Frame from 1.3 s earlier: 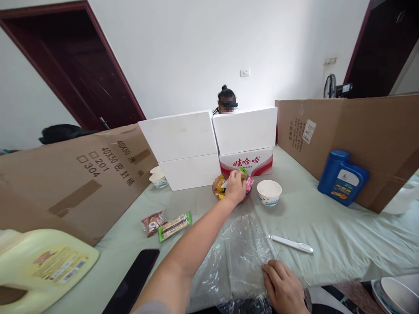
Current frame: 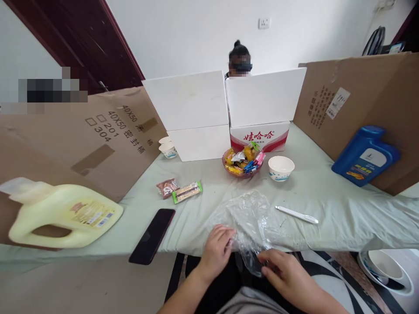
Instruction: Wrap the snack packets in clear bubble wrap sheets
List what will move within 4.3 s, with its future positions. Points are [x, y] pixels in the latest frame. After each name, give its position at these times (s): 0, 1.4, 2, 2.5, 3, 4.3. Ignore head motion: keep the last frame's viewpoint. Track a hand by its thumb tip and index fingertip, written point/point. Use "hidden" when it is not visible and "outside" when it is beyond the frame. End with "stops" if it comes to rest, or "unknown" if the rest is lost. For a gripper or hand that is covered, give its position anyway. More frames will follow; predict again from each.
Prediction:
left hand: [231, 241]/[237, 235] [207, 223]/[204, 216] [241, 233]/[242, 214] [210, 254]/[214, 229] [207, 251]/[213, 245] [233, 239]/[227, 218]
right hand: [266, 265]/[259, 259] [272, 222]/[273, 211] [250, 227]/[247, 212] [275, 252]/[272, 220] [287, 249]/[279, 246] [268, 247]/[262, 224]

